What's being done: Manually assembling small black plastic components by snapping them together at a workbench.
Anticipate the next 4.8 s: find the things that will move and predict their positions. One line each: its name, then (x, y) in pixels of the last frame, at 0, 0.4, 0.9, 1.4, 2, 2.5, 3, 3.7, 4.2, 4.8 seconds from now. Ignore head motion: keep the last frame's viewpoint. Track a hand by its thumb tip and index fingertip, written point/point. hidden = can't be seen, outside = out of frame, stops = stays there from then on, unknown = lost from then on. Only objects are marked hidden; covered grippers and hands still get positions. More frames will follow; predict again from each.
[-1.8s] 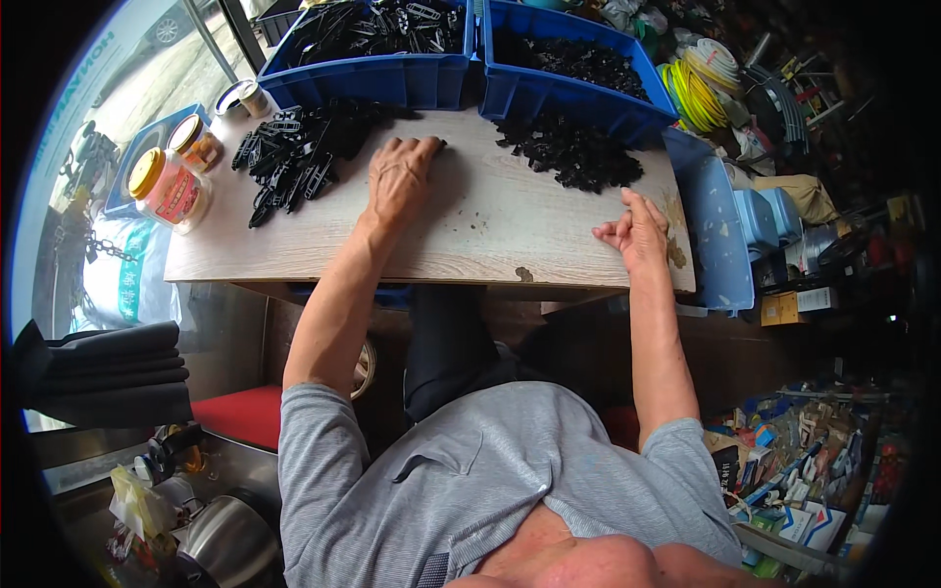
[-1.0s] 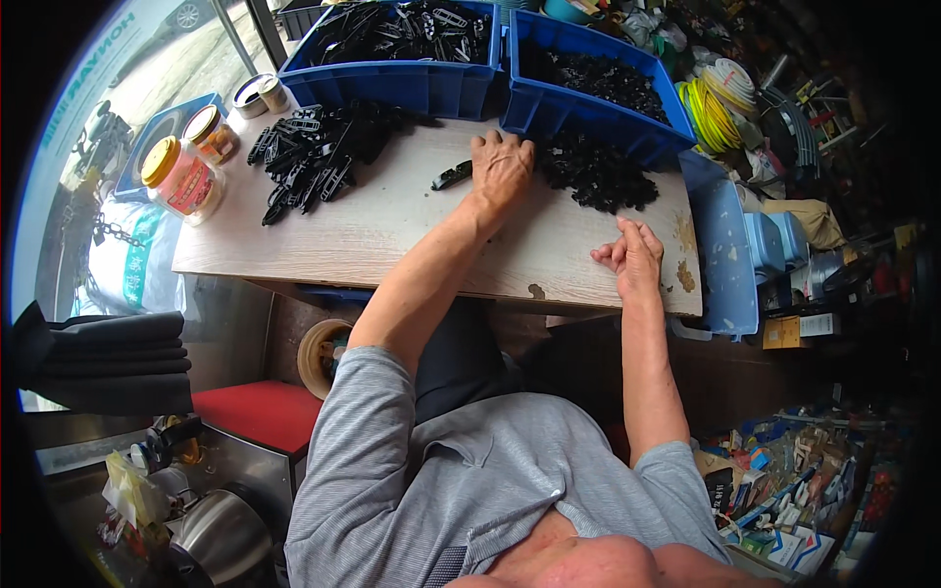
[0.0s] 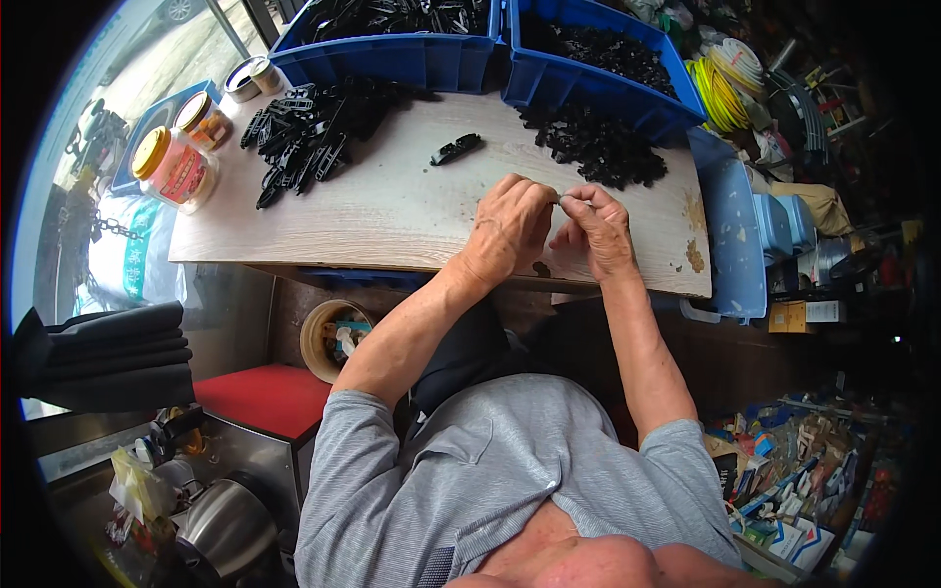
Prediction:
long black plastic housing: (456, 148) (465, 145) (547, 205) (561, 204) (552, 211) (572, 195) hidden hidden hidden hidden
long black plastic housing: hidden hidden hidden hidden hidden hidden (417, 163) (463, 177) (471, 177) (458, 181)
left hand: (546, 212)/(552, 198) (457, 166)/(450, 145) (553, 214)/(552, 198) (552, 194)/(551, 201) (509, 195)/(500, 185) (345, 164)/(341, 140) (410, 178)/(407, 161) (460, 187)/(454, 171) (466, 187)/(465, 171) (583, 188)/(581, 189)
right hand: (566, 200)/(564, 198) (575, 191)/(571, 192) (576, 197)/(574, 193) (570, 200)/(570, 193) (573, 200)/(578, 220) (600, 194)/(596, 222) (692, 205)/(683, 216) (597, 176)/(602, 175) (602, 180)/(609, 184) (593, 196)/(599, 198)

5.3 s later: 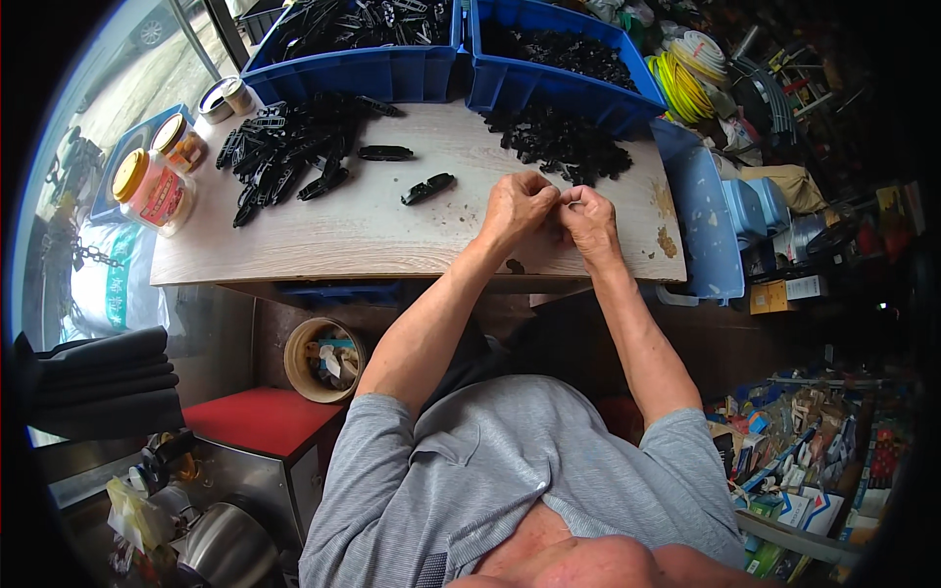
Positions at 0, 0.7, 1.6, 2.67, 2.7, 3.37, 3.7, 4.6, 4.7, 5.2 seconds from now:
long black plastic housing: (428, 188) (428, 188) (525, 216) (542, 222) (542, 219) hidden hidden hidden hidden hidden
small black plastic clip: (560, 200) (539, 212) hidden hidden hidden hidden hidden hidden hidden hidden
long black plastic housing: (385, 153) (385, 153) (385, 153) (385, 153) (385, 153) (452, 158) (447, 161) (434, 167) (434, 167) (443, 161)
left hand: (554, 187)/(551, 191) (524, 207)/(518, 200) (535, 224)/(533, 212) (524, 211)/(520, 210) (515, 208)/(510, 202) (443, 169)/(447, 149) (452, 165)/(443, 142) (539, 203)/(538, 209) (536, 199)/(535, 208) (442, 169)/(429, 152)
right hand: (553, 202)/(558, 201) (550, 211)/(552, 206) (550, 208)/(552, 204) (555, 209)/(562, 229) (561, 207)/(567, 228) (580, 207)/(581, 204) (550, 218)/(554, 217) (547, 212)/(545, 216) (544, 214)/(542, 215) (549, 210)/(548, 209)

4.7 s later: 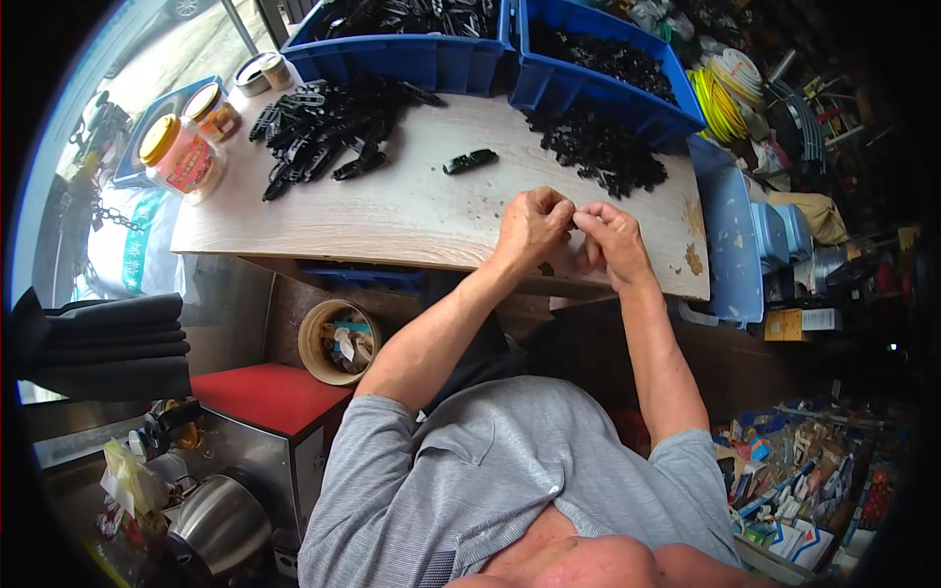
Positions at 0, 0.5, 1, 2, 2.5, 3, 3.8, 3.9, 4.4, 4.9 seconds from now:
long black plastic housing: (470, 162) (481, 156) (548, 217) (558, 221) (605, 207) hidden hidden hidden hidden hidden
small black plastic clip: hidden hidden hidden hidden hidden hidden hidden (599, 180) (582, 195) (560, 214)
left hand: (570, 204)/(569, 212) (479, 164)/(468, 145) (557, 225)/(554, 211) (551, 213)/(551, 220) (388, 152)/(378, 131) (462, 184)/(460, 168) (473, 182)/(472, 165) (498, 202)/(496, 192) (576, 199)/(571, 203) (554, 207)/(557, 213)
right hand: (577, 220)/(575, 220) (583, 216)/(581, 215) (586, 215)/(584, 207) (567, 213)/(568, 230) (632, 209)/(629, 245) (656, 204)/(655, 207) (597, 183)/(600, 187) (600, 187)/(603, 191) (577, 214)/(580, 214) (564, 223)/(567, 214)

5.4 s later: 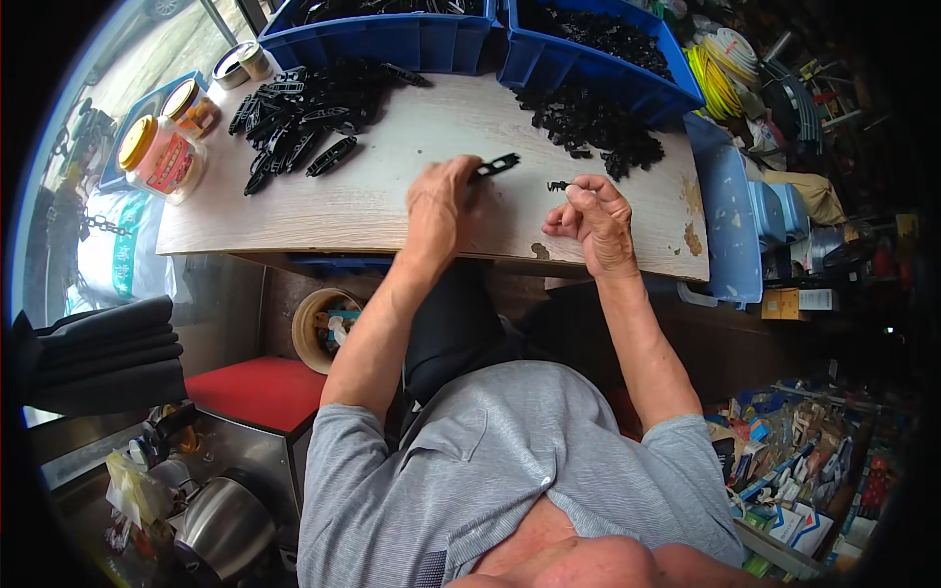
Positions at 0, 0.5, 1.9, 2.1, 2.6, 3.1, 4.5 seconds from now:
long black plastic housing: (494, 166) (541, 199) hidden hidden hidden hidden hidden
long black plastic housing: (331, 154) (331, 154) (383, 145) (417, 150) (417, 151) (418, 153) (406, 161)
left hand: (481, 183)/(478, 160) (551, 208)/(552, 197) (368, 165)/(370, 141) (408, 163)/(403, 140) unknown
right hand: (572, 191)/(571, 185) (568, 197)/(568, 191) (668, 178)/(663, 188) (634, 162)/(635, 173) (613, 153)/(617, 160) (600, 160)/(603, 163) (593, 189)/(594, 194)

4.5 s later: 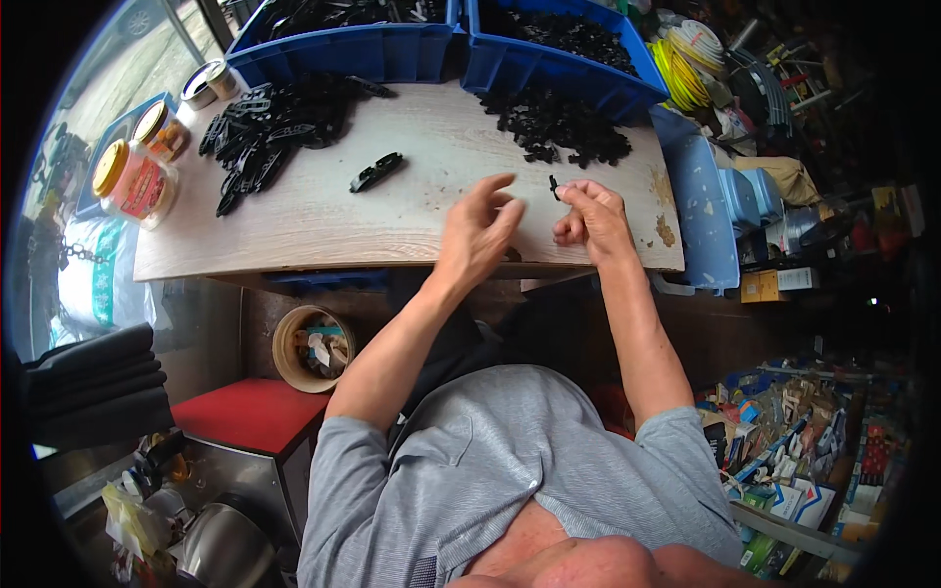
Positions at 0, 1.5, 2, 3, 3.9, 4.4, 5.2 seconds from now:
long black plastic housing: (376, 172) (504, 211) (517, 211) (628, 176) hidden hidden hidden
small black plastic clip: hidden hidden hidden hidden hidden (557, 157) (525, 191)
left hand: (519, 200)/(512, 180) (520, 221)/(516, 206) (511, 200)/(512, 208) (300, 139)/(302, 118) (431, 183)/(451, 156) (505, 199)/(499, 191) (514, 189)/(518, 193)
right hand: (564, 189)/(565, 194) (531, 205)/(530, 197) (532, 203)/(528, 198) (647, 183)/(633, 205) (558, 152)/(562, 157) (560, 160)/(563, 167) (528, 200)/(530, 192)

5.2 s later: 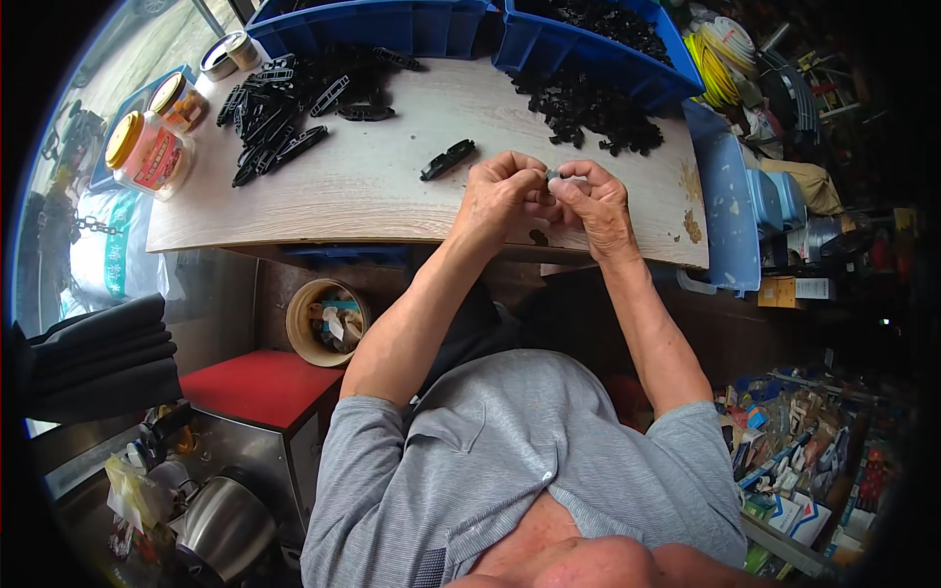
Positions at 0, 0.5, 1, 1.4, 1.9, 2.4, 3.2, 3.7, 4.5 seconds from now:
long black plastic housing: (447, 159) (464, 152) (529, 186) (545, 186) (542, 188) (674, 169) hidden hidden hidden
long black plastic housing: (365, 112) (365, 112) (365, 112) (365, 112) (365, 112) (365, 112) (365, 112) (365, 112) (458, 151)
small black plastic clip: hidden hidden hidden hidden hidden hidden hidden (572, 164) (549, 172)
left hand: (542, 171)/(545, 175) (454, 167)/(448, 146) (544, 195)/(539, 182) (536, 180)/(536, 183) (534, 181)/(536, 184) (384, 129)/(388, 100) (471, 148)/(478, 128) (558, 167)/(556, 162) (462, 160)/(449, 136)
right hand: (556, 183)/(558, 175) (566, 177)/(563, 176) (561, 177)/(558, 171) (554, 178)/(553, 172) (549, 177)/(558, 203) (688, 173)/(674, 186) (580, 138)/(584, 144) (584, 165)/(582, 168) (563, 174)/(562, 175)

